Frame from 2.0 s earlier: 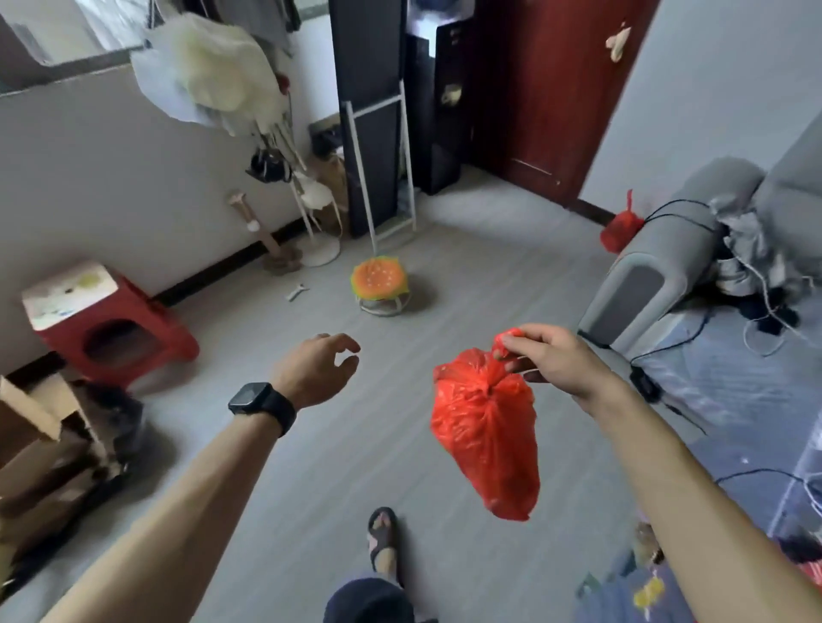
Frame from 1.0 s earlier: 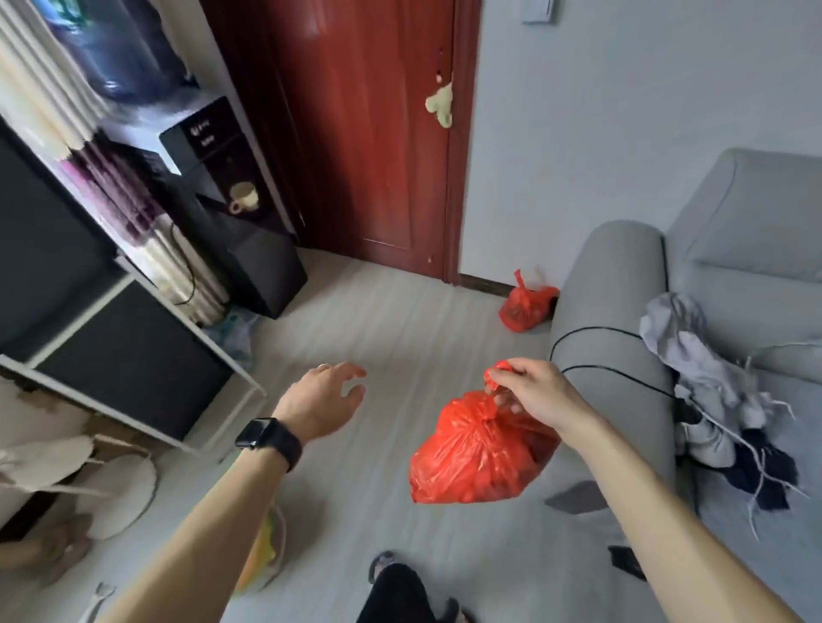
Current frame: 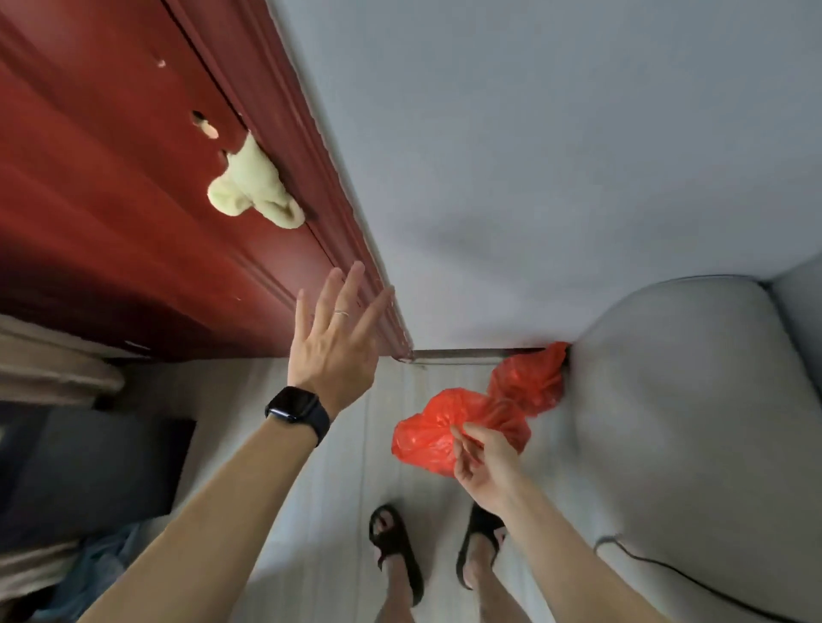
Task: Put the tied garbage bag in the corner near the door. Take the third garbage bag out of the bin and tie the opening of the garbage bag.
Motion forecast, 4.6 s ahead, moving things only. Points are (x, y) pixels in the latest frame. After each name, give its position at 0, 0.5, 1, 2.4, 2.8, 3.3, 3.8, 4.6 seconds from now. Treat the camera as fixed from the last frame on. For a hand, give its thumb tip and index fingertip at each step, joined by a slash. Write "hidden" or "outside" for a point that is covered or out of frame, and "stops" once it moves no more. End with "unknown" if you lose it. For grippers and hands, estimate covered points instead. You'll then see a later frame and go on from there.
tied red garbage bag: (450, 430) (435, 366) (419, 353) hidden hidden hidden hidden hidden
left hand: (360, 343)/(384, 288) (368, 280)/(405, 252) (361, 289)/(398, 262) unknown
right hand: (459, 431)/(452, 429) (454, 369)/(448, 367) (441, 352)/(442, 355) unknown

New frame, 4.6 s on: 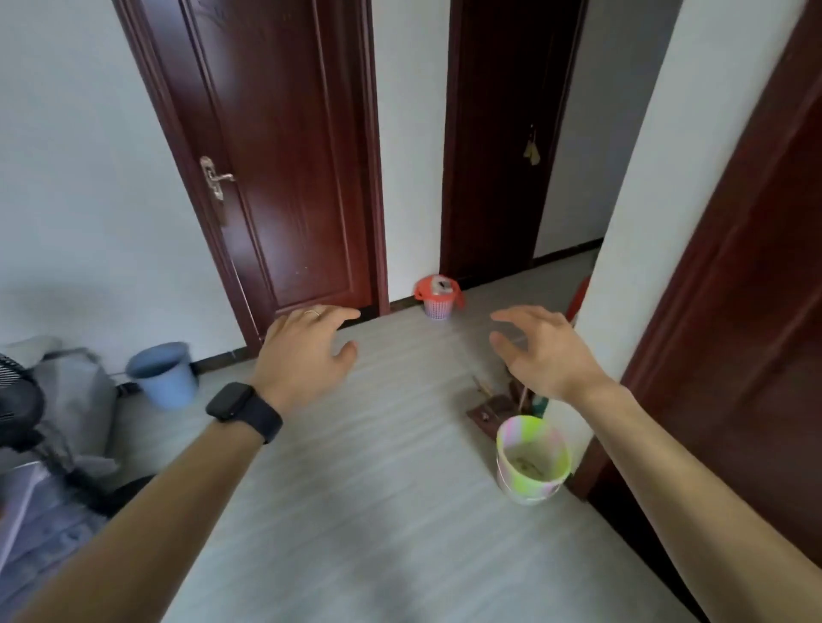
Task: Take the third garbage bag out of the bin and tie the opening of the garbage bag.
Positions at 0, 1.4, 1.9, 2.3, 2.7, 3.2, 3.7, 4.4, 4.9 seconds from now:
red garbage bag with loop handles: (438, 290) (438, 290) (438, 290) (438, 290) (438, 290) (438, 289) (435, 271) stops
left hand: (354, 342)/(357, 312) (397, 206)/(396, 207) (408, 237)/(408, 242) (417, 269)/(418, 269) (423, 282)/(425, 292) (421, 280)/(423, 290) (423, 269)/(424, 269) (426, 253)/(425, 255) (435, 255)/(434, 259)
right hand: (495, 335)/(491, 317) (444, 200)/(444, 202) (446, 236)/(446, 234) (448, 278)/(446, 278) (462, 294)/(456, 301) (456, 294)/(455, 294) (452, 263)/(452, 261) (452, 257)/(449, 259) (433, 261)/(434, 261)

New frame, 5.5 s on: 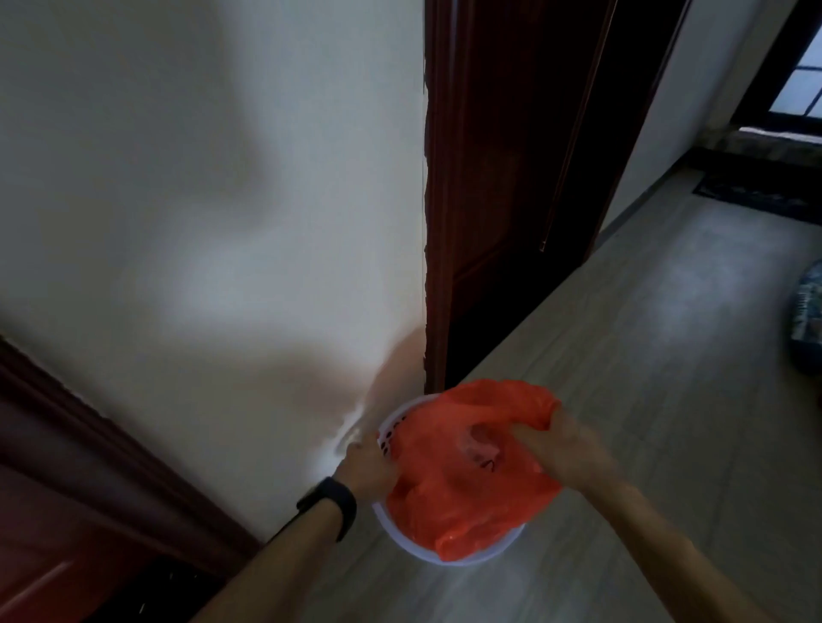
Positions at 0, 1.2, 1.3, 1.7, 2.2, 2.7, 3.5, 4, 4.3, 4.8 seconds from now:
red garbage bag with loop handles: (469, 466) (479, 483) (483, 486) (484, 492) (509, 507) (479, 561) (502, 500) (535, 458) (586, 444) (651, 551)
lavender perforated waste bin: (447, 486) (449, 482) (455, 483) (467, 492) (496, 512) (479, 551) (483, 511) (416, 486) (435, 433) (459, 432)
left hand: (411, 461)/(387, 445) (404, 512)/(409, 504) (407, 511)/(411, 504) (418, 508)/(419, 511) (428, 517)/(424, 523) (412, 503)/(405, 498) (405, 474)/(419, 496) (359, 464)/(360, 485) (411, 462)/(402, 463) (494, 574)/(498, 577)
right hand: (499, 424)/(524, 416) (553, 430)/(549, 449) (567, 416)/(574, 447) (568, 445)/(576, 458) (517, 393)/(530, 418) (488, 570)/(532, 569) (555, 456)/(555, 470) (610, 403)/(604, 412) (654, 399)/(640, 404) (702, 492)/(680, 516)

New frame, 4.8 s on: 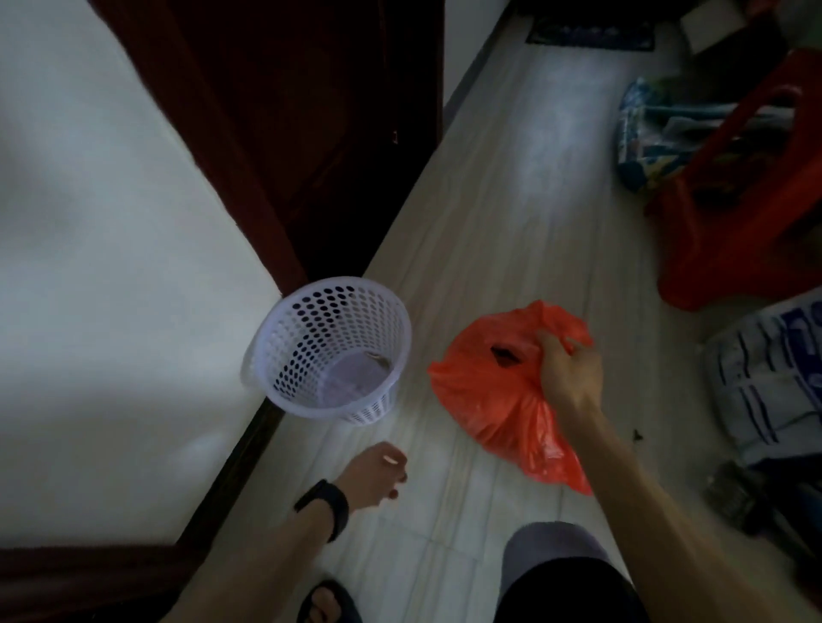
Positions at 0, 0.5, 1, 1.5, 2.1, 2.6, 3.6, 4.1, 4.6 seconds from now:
red garbage bag with loop handles: (514, 392) (563, 453) (560, 465) (553, 454) (584, 467) (561, 463) (568, 469) (545, 484) (543, 480)
left hand: (400, 466)/(405, 467) (595, 448)/(611, 393) (598, 430)/(572, 412) (540, 337)/(534, 347) (587, 433)/(599, 358) (589, 426)/(590, 347) (631, 417)/(635, 418) (578, 362)/(576, 371) (542, 442)/(534, 370)
right hand: (543, 325)/(533, 353) (603, 414)/(607, 442) (641, 489)/(650, 453) (686, 411)/(679, 419) (750, 416)/(714, 412) (706, 412)/(678, 401) (682, 399)/(726, 364) (560, 420)/(570, 416) (535, 425)/(563, 418)

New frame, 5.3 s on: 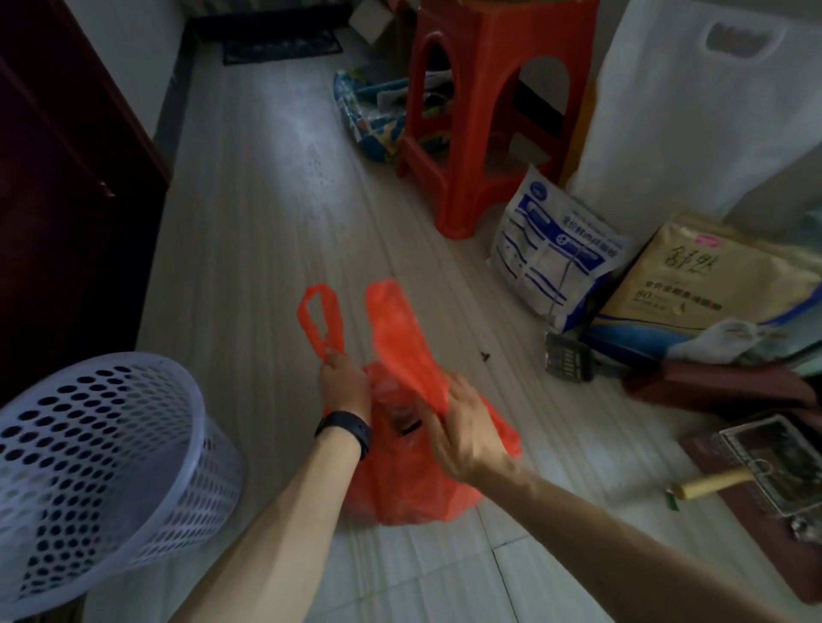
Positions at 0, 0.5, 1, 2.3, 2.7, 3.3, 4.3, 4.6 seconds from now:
red garbage bag with loop handles: (421, 450) (428, 447) (438, 463) (438, 470) (444, 471) (442, 472) (438, 480) (437, 480)
left hand: (331, 348)/(351, 359) (408, 372)/(394, 367) (422, 392)/(417, 386) (427, 369)/(419, 373) (430, 371)/(421, 373) (446, 385)/(449, 392) (434, 355)/(439, 389) (405, 349)/(419, 360)
right hand: (424, 393)/(420, 391) (464, 355)/(467, 367) (449, 362)/(441, 359) (458, 341)/(437, 358) (439, 388)/(428, 392) (444, 357)/(440, 376) (441, 384)/(455, 388) (445, 375)/(433, 368)

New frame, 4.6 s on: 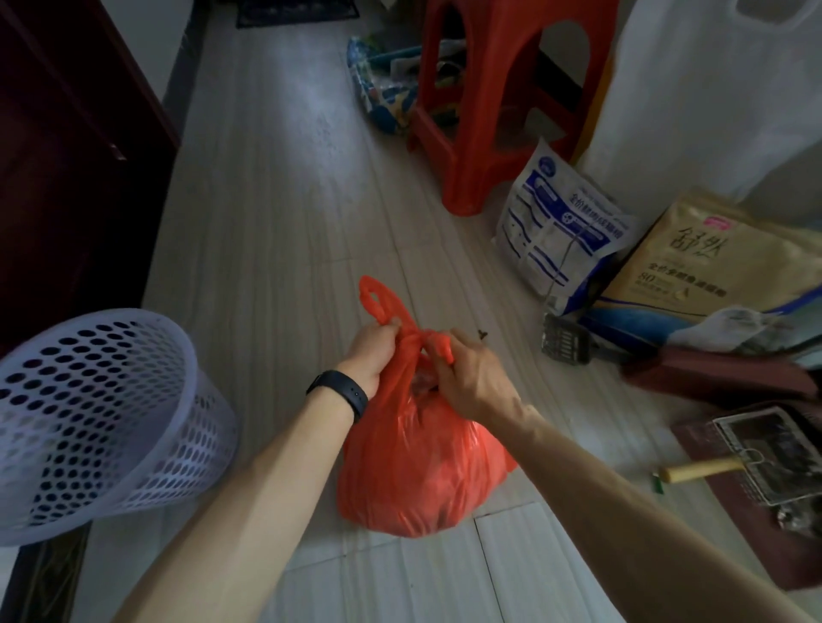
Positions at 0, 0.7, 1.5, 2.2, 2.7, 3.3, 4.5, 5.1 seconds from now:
red garbage bag with loop handles: (420, 447) (419, 422) (417, 424) (419, 432) (417, 433) (417, 435) stops
left hand: (398, 320)/(410, 330) (339, 332)/(354, 331) (374, 323)/(399, 338) (414, 351)/(412, 352) (402, 338)/(402, 354) (405, 349)/(412, 354) (427, 368)/(428, 366) (420, 367)/(420, 365)
right hand: (433, 346)/(423, 339) (478, 362)/(484, 390) (420, 372)/(420, 357) (427, 333)/(426, 330) (425, 348)/(422, 360) (418, 358)/(415, 366) (433, 323)/(428, 341) (417, 370)/(419, 365)

